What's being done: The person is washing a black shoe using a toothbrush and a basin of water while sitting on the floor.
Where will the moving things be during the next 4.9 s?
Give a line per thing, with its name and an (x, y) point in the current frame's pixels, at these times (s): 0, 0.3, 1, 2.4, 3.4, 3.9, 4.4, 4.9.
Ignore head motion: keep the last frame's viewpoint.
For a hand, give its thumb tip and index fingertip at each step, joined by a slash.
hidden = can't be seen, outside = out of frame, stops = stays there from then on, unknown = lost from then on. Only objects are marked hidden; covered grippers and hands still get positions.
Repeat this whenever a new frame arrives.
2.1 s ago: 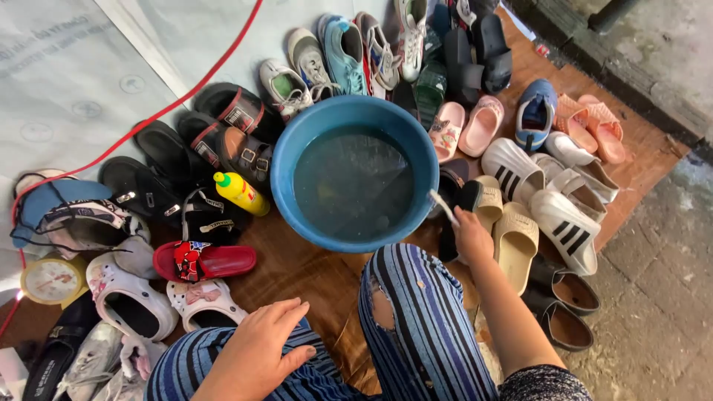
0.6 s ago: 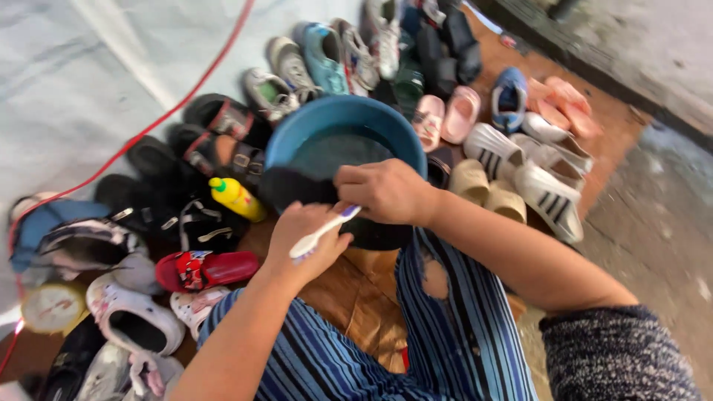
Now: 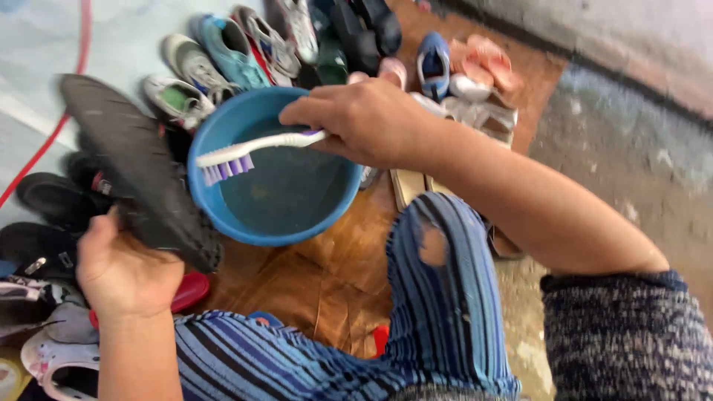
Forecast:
black slide sandal: (139, 173) (103, 180) (160, 210) (195, 198) (219, 185) (247, 201) (272, 192) (232, 205)
white and purple toothbrush: (265, 145) (317, 150) (302, 146) (232, 191) (223, 191) (255, 173) (283, 160) (276, 164)
left hand: (102, 221)/(129, 194) (62, 234)/(95, 189) (206, 225)/(199, 217) (221, 216)/(223, 211) (209, 193)/(204, 177) (254, 200)/(244, 186) (245, 218)/(216, 187) (192, 229)/(196, 234)
right hand: (321, 143)/(290, 114) (351, 153)/(343, 148) (321, 149)/(325, 149) (266, 207)/(246, 197) (257, 213)/(238, 198) (245, 213)/(271, 178) (272, 197)/(291, 181) (290, 183)/(293, 172)

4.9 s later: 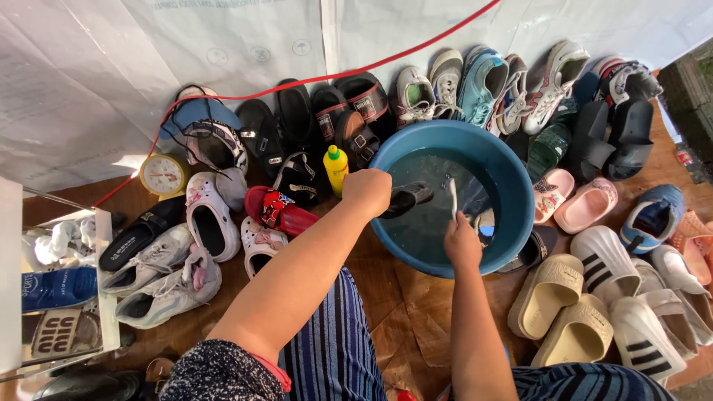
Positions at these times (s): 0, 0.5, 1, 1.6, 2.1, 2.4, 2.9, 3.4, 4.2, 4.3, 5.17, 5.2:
black slide sandal: (399, 200) (400, 190) (404, 191) (409, 203) (411, 192) (410, 189) (406, 177) (409, 178) (407, 174) (404, 168) (401, 177) (401, 178)
white and purple toothbrush: (453, 200) (447, 204) (422, 201) (448, 197) (438, 193) (440, 193) (435, 194) (447, 196) (446, 196) (437, 193) (457, 196) (452, 194)
left hand: (379, 196)/(377, 201) (374, 175)/(378, 187) (385, 172)/(386, 184) (390, 192)/(387, 198) (398, 188)/(390, 187) (404, 187)/(392, 183) (396, 176)/(382, 173) (396, 177)/(385, 176) (393, 172)/(387, 168) (389, 166)/(386, 166) (391, 182)/(383, 169) (391, 182)/(383, 170)
right hand: (453, 223)/(457, 216) (458, 231)/(454, 217) (440, 231)/(431, 215) (459, 228)/(454, 211) (447, 228)/(441, 209) (446, 227)/(441, 208) (444, 228)/(437, 210) (454, 228)/(449, 210) (452, 231)/(447, 211) (442, 230)/(438, 209) (462, 227)/(460, 212) (459, 224)/(457, 208)

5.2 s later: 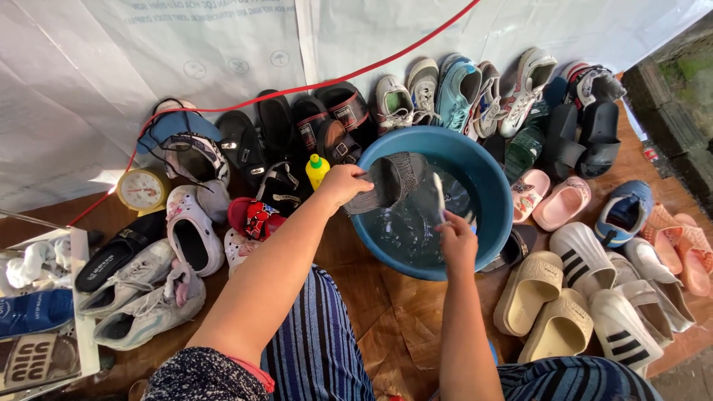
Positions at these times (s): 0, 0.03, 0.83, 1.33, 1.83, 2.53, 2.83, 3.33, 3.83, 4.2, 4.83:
black slide sandal: (384, 183) (385, 183) (385, 187) (385, 193) (388, 190) (404, 188) (396, 191) (396, 187) (388, 174) (388, 172) (406, 178)
white and purple toothbrush: (440, 199) (435, 198) (424, 197) (413, 194) (430, 201) (444, 199) (438, 195) (422, 195) (420, 199) (427, 194) (418, 222)
left hand: (375, 188)/(367, 175) (375, 187)/(366, 175) (374, 191)/(368, 178) (373, 193)/(373, 181) (374, 180)/(374, 179) (385, 175)/(383, 185) (377, 184)/(376, 185) (386, 186)/(375, 181) (374, 175)/(365, 174) (371, 170)/(361, 171) (383, 180)/(367, 174)
right hand: (445, 230)/(443, 215) (442, 227)/(440, 211) (428, 229)/(426, 210) (421, 227)/(417, 208) (440, 231)/(434, 215) (451, 230)/(448, 213) (444, 230)/(442, 212) (425, 232)/(424, 212) (423, 233)/(423, 215) (427, 231)/(426, 212) (420, 226)/(416, 213)

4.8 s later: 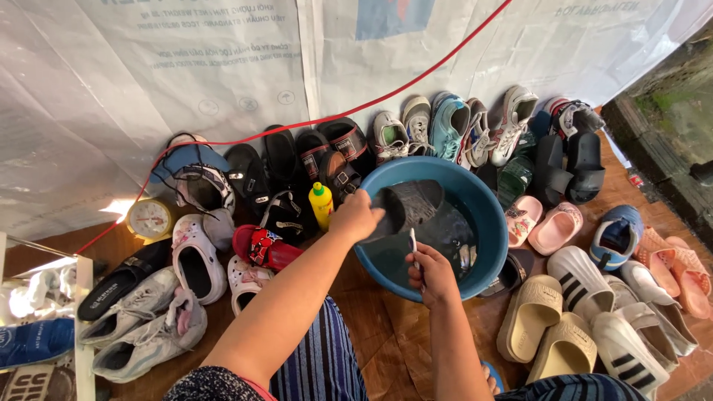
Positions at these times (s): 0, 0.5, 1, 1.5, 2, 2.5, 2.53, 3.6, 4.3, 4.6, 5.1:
black slide sandal: (401, 208) (398, 199) (382, 208) (382, 216) (385, 213) (383, 210) (384, 210) (387, 205) (400, 205) (407, 209) (394, 234)
white and purple toothbrush: (414, 250) (433, 229) (427, 223) (432, 257) (417, 231) (419, 228) (424, 229) (412, 224) (426, 223) (442, 236) (421, 234)
left hand: (380, 211)/(365, 206) (370, 221)/(368, 211) (365, 223)/(360, 223) (359, 222)/(357, 230) (365, 218)/(363, 225) (370, 221)/(365, 217) (370, 221)/(365, 217) (370, 217)/(365, 212) (375, 211)/(389, 203) (382, 212)/(394, 205) (379, 234)/(379, 219)
right hand: (416, 254)/(412, 242) (434, 254)/(433, 244) (432, 252)/(432, 235) (441, 268)/(441, 269) (425, 261)/(421, 244) (428, 256)/(423, 242) (431, 256)/(426, 242) (422, 254)/(418, 238) (434, 252)/(429, 236) (450, 260)/(445, 248) (436, 258)/(428, 246)

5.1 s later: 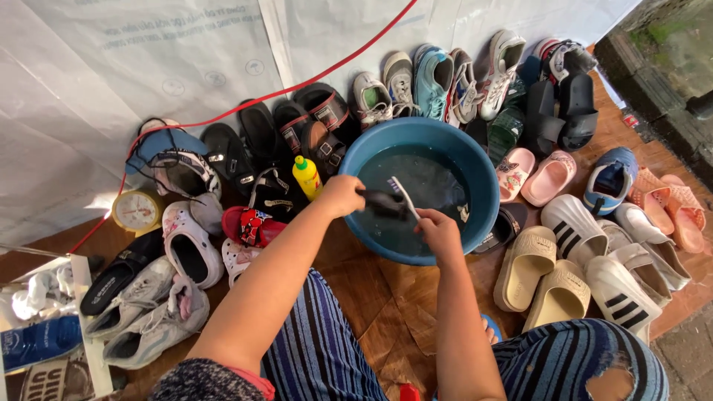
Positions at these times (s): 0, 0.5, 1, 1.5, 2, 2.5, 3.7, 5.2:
black slide sandal: (379, 203) (366, 214) (340, 213) (348, 184) (358, 184) (364, 188) (377, 192) (370, 175)
white and purple toothbrush: (407, 200) (388, 222) (406, 223) (387, 200) (402, 195) (401, 192) (418, 198) (407, 190)
left hand: (362, 204)/(362, 189) (355, 204)/(363, 196) (327, 217)/(320, 203) (336, 177)/(332, 172) (337, 177)/(336, 171) (347, 182)/(348, 174) (362, 186)/(366, 185) (349, 171)/(346, 164)
right hand: (423, 223)/(416, 212) (405, 241)/(397, 233) (420, 237)/(417, 234) (396, 225)/(391, 214) (408, 224)/(406, 209) (408, 222)/(405, 207) (430, 224)/(424, 212) (413, 220)/(412, 205)

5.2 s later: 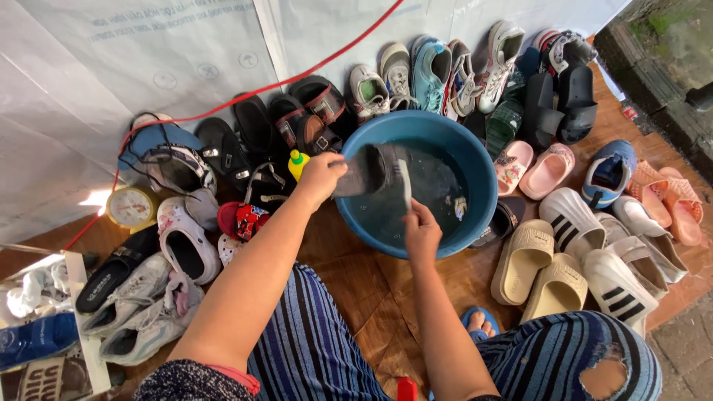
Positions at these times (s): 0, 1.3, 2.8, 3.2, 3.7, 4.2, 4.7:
black slide sandal: (368, 170) (366, 181) (388, 185) (387, 180) (396, 176) (399, 185) (403, 175)
left hand: (346, 167)/(343, 160) (346, 174)/(347, 168) (371, 192)/(371, 172) (368, 184)/(367, 167) (379, 195)/(380, 170) (384, 193)/(382, 175) (384, 188)/(381, 169)
right hand: (411, 217)/(410, 201) (427, 217)/(426, 202) (385, 214)/(394, 195) (389, 214)/(396, 194) (394, 213)/(400, 197) (404, 205)/(412, 188) (397, 204)/(406, 188)

